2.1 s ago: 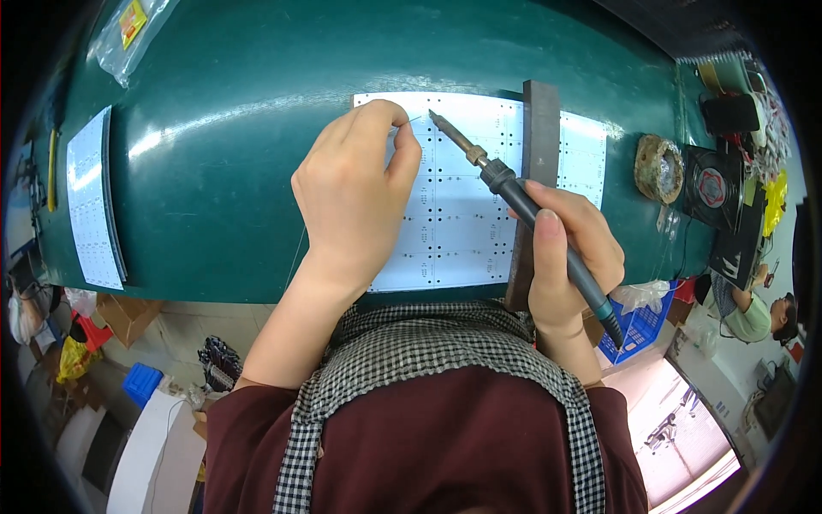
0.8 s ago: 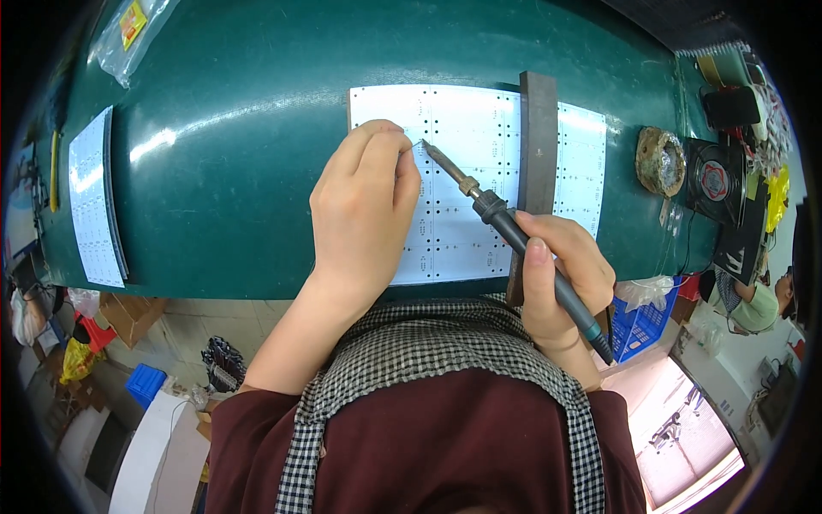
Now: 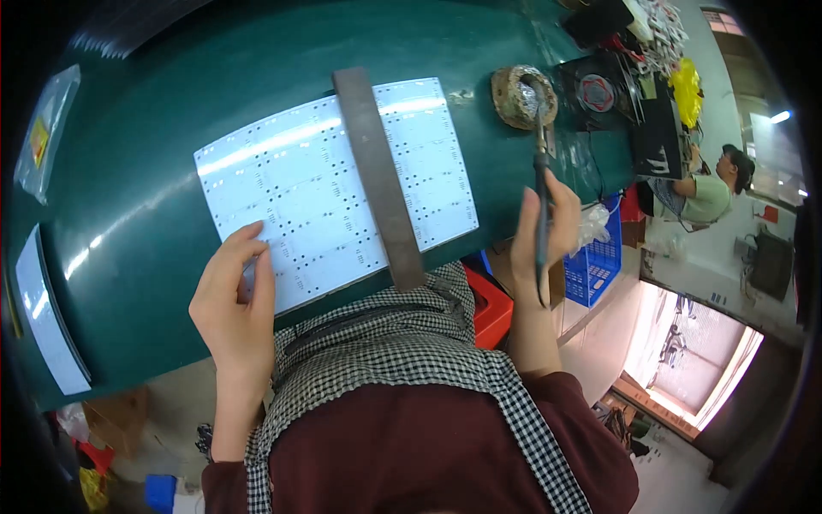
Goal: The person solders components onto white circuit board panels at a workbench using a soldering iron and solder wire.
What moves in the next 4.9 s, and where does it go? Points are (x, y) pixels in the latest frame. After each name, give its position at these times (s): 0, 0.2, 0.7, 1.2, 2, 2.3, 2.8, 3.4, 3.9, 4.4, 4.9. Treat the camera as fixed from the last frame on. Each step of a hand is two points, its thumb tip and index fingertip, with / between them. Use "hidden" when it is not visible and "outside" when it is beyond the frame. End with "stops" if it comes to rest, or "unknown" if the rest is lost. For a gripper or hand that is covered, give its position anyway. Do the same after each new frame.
soldering iron: (542, 193) (501, 226) (378, 262) (382, 276) (391, 297) (390, 296) (407, 318) (401, 331) (457, 180) (508, 164) (488, 157)
thin solder wire: (257, 253) (270, 229) (273, 213) (281, 219) (288, 241) (289, 239) (301, 280) (309, 274) (244, 286) hidden hidden
dark metal bar: (379, 173) (379, 173) (379, 173) (379, 173) (379, 173) (379, 173) (379, 173) (379, 173) (390, 176) (466, 145) (493, 121)
left hand: (263, 257)/(256, 250) (269, 234)/(263, 225) (271, 224)/(264, 222) (274, 232)/(268, 228) (283, 252)/(277, 247) (285, 251)/(278, 247) (299, 282)/(291, 278) (299, 279)/(297, 274) (252, 280)/(240, 277) (218, 237)/(218, 244) (213, 253)/(205, 250)
right hand: (530, 188)/(546, 170) (504, 255)/(513, 221) (387, 267)/(380, 243) (389, 280)/(381, 259) (397, 301)/(392, 281) (396, 297)/(391, 280) (415, 322)/(411, 305) (409, 333)/(402, 319) (394, 228)/(421, 194) (455, 189)/(485, 175) (464, 185)/(477, 172)

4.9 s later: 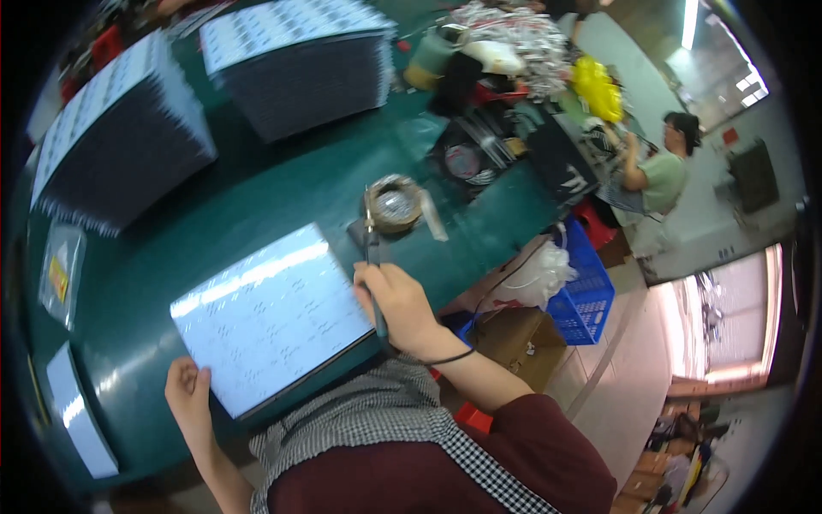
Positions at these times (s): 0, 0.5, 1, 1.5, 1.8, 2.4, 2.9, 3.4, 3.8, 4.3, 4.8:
soldering iron: (374, 263) (418, 251) (424, 254) (411, 264) (398, 258) (396, 255) (392, 251) (388, 256) (384, 264) (378, 273) (384, 279)
white circuit board panel: (274, 315) (285, 349) (281, 359) (275, 359) (275, 353) (270, 348) (263, 339) (264, 341) (259, 350) (254, 357) (258, 360)
left hand: (205, 369)/(199, 367) (209, 390)/(196, 383) (203, 391)/(189, 386) (191, 393)/(182, 384) (190, 392)/(179, 382) (185, 389)/(170, 376) (179, 379)/(168, 366) (182, 380)/(171, 367) (169, 382)/(157, 362) (168, 383)/(148, 362) (175, 385)/(152, 364)
right hand: (364, 291)/(366, 278) (415, 283)/(404, 273) (380, 296)/(403, 281) (366, 303)/(386, 286) (370, 292)/(375, 275) (371, 282)/(374, 263) (364, 281)/(371, 258) (353, 291)/(363, 269) (344, 308)/(354, 290) (339, 317)/(344, 301) (347, 321)/(354, 308)

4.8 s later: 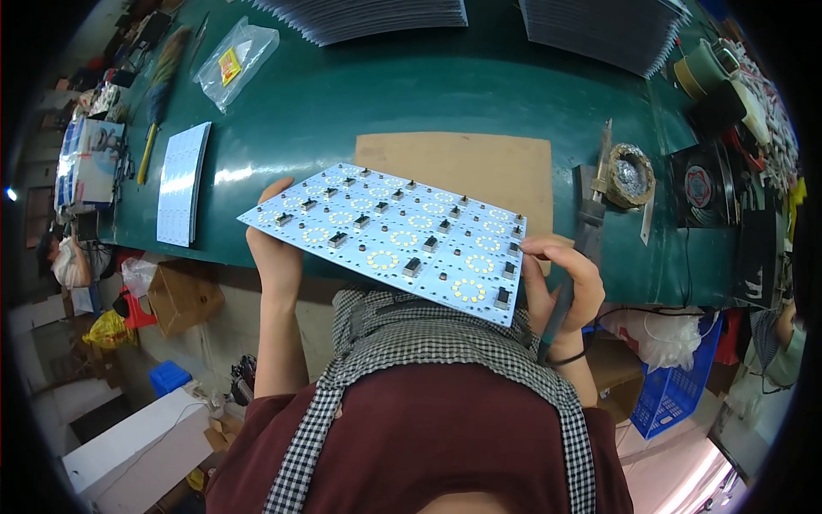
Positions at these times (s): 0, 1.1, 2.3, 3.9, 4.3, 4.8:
soldering iron: (584, 242) (588, 240) (632, 262) (666, 254) (658, 249) (667, 262)
white circuit board panel: hidden hidden (300, 122) (450, 214) stops
left hand: (297, 210)/(286, 179) (304, 217)/(289, 177) (268, 225)/(260, 186) (428, 122)/(431, 115) (462, 169)/(461, 159) (468, 172)/(467, 163)
right hand: (521, 255)/(542, 248) (532, 256)/(553, 244) (603, 266)/(612, 266) (701, 279)/(679, 244) (650, 236)/(652, 223) (649, 264)/(655, 249)

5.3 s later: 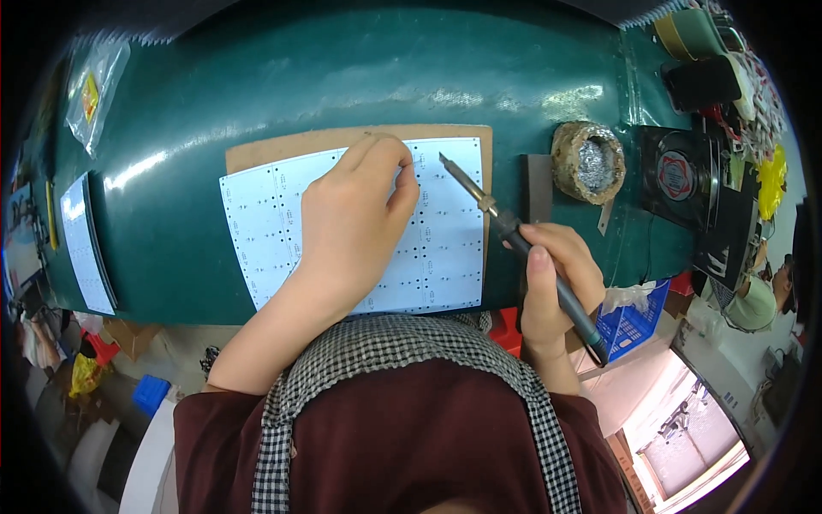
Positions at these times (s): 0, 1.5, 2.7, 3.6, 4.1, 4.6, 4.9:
soldering iron: (525, 247) (508, 277) (501, 316) (515, 290) (503, 336) (497, 333) (506, 345)
thin solder wire: (416, 164) (420, 199) (425, 227) (417, 242) (420, 261) (425, 259) (426, 291)
left hand: (402, 177)/(396, 169) (409, 212)/(405, 202) (408, 242)/(412, 233) (405, 255)/(407, 246) (409, 271)/(407, 268) (412, 271)/(411, 268) (413, 288)/(412, 285)
right hand: (525, 251)/(525, 230) (509, 278)/(507, 263) (499, 314)/(498, 298) (511, 293)/(514, 274) (508, 340)/(511, 321) (500, 335)/(503, 320) (512, 350)/(513, 335)

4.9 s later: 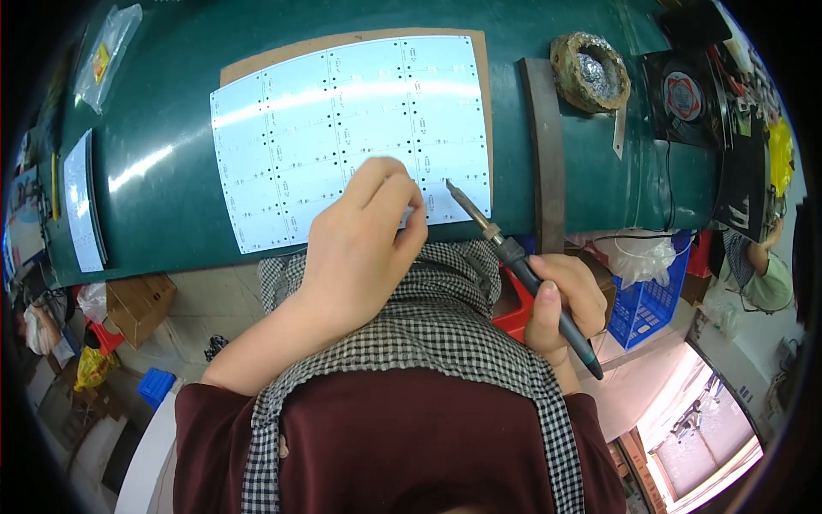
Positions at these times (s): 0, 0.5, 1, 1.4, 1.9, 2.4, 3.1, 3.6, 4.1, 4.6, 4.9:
soldering iron: (527, 272) (517, 288) (514, 285) (543, 277) (481, 175) (445, 131) (452, 175) (450, 191) (449, 219) (459, 255) (452, 258)
thin solder wire: (426, 206) (427, 201) (429, 197) (376, 215) (275, 74) (342, 72) (346, 106) (352, 115) (356, 139) (350, 183) (358, 174)
left hand: (412, 204)/(410, 197) (410, 211)/(415, 200) (415, 207)/(417, 198) (362, 218)/(352, 210) (249, 79)/(246, 66) (332, 84)/(327, 76) (335, 126)/(329, 115) (339, 132)/(336, 122) (344, 155)/(339, 148) (345, 194)/(340, 181) (348, 187)/(344, 179)
right hand: (535, 279)/(534, 259) (523, 290)/(524, 270) (518, 289)/(519, 268) (539, 294)/(551, 270) (483, 201)/(497, 160) (454, 137)/(453, 110) (467, 178)/(462, 152) (464, 196)/(459, 170) (463, 224)/(458, 199) (471, 261)/(470, 237) (461, 264)/(461, 240)

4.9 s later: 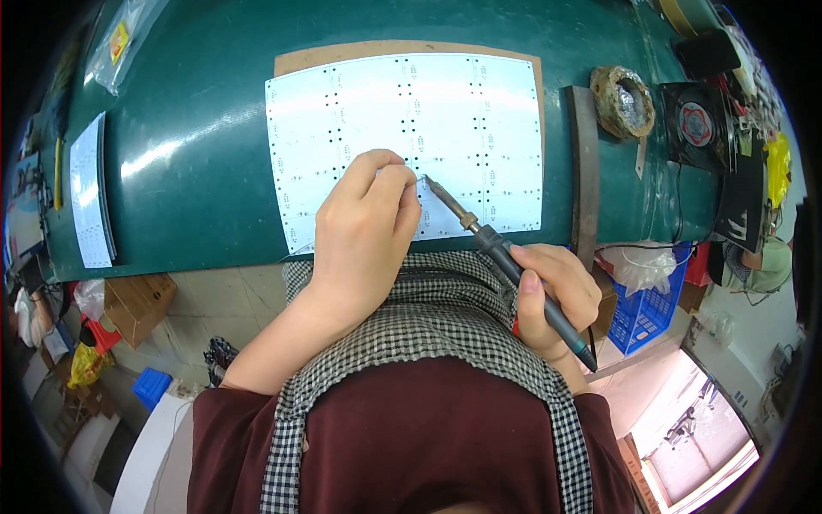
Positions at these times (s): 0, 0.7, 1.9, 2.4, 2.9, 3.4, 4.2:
soldering iron: (511, 265) (511, 298) (634, 194) (473, 164) (446, 149) (445, 152) (448, 187)
thin solder wire: (419, 180) (421, 213) hidden (333, 76) (344, 83) (349, 84) (346, 118)
left hand: (406, 192)/(405, 184) (408, 223)/(407, 215) (187, 183)/(187, 182) (319, 87)/(318, 83) (334, 95)/(329, 87) (338, 95)/(334, 86) (337, 128)/(334, 121)
right hand: (518, 270)/(521, 248) (519, 303)/(521, 283) (628, 202)/(646, 185) (483, 173)/(476, 149) (458, 150)/(449, 131) (454, 155)/(445, 132) (463, 191)/(453, 170)

